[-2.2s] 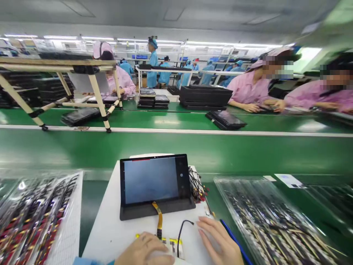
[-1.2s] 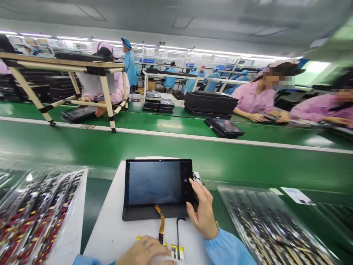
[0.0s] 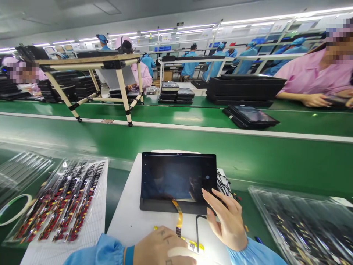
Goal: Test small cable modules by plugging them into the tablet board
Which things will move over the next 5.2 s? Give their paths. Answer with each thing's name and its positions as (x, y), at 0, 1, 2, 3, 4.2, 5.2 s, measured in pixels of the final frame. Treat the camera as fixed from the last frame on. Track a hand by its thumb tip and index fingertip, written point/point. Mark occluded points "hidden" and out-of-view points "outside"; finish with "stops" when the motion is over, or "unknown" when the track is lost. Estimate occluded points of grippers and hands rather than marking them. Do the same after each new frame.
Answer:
white foam block: (193, 258) outside (194, 261) outside outside outside
left hand: outside/(193, 261) outside/(193, 263) outside/(195, 261) outside/(194, 264) outside outside
right hand: (210, 205)/(206, 193) (198, 216)/(188, 200) (205, 216)/(196, 202) (211, 214)/(204, 200) unknown

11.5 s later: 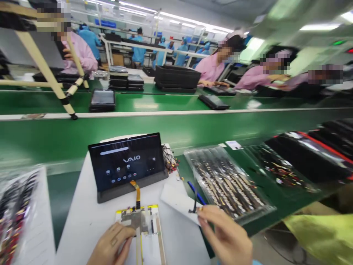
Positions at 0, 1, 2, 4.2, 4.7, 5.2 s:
white foam block: (181, 202) (181, 202) (181, 202) (165, 220) (166, 222) (168, 225)
black flex cable module: (195, 202) (156, 207) (154, 206) (153, 197) stops
left hand: (128, 241)/(136, 238) (142, 241)/(151, 236) (142, 240)/(153, 229) (142, 232)/(150, 212) unknown
right hand: (201, 217)/(197, 212) (163, 229)/(156, 229) (161, 228)/(155, 229) (170, 164)/(170, 154) (157, 156)/(157, 144) (164, 184)/(160, 185)

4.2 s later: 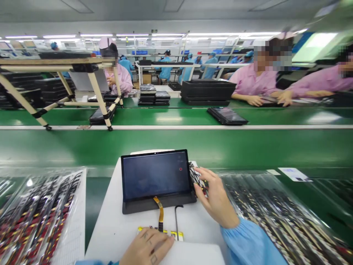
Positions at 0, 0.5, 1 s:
white foam block: (192, 255) (195, 260) outside
right hand: (198, 186)/(198, 174) (184, 174)/(184, 161) (190, 208)/(185, 208)

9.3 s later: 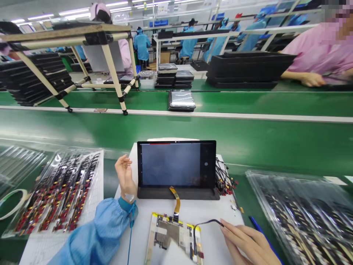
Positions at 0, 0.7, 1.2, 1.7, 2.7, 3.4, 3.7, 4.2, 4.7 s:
white foam block: (176, 256) (178, 261) (209, 257) (196, 251) (194, 248) (200, 251) (202, 253) stops
black flex cable module: (196, 227) (194, 225) (194, 218) stops
left hand: (130, 165)/(126, 155) outside (175, 244)/(188, 239) (179, 247)/(190, 240) (184, 260)/(191, 245) (181, 257)/(188, 240) (182, 256)/(189, 240) (179, 253)/(189, 241) (178, 252)/(189, 241)
right hand: (231, 230)/(221, 229) (219, 221)/(213, 221) (213, 183)/(217, 165) (211, 192)/(218, 173) (205, 195)/(200, 182) (206, 194)/(201, 181) (207, 195)/(200, 183) (202, 198)/(193, 188) (187, 207)/(183, 188)

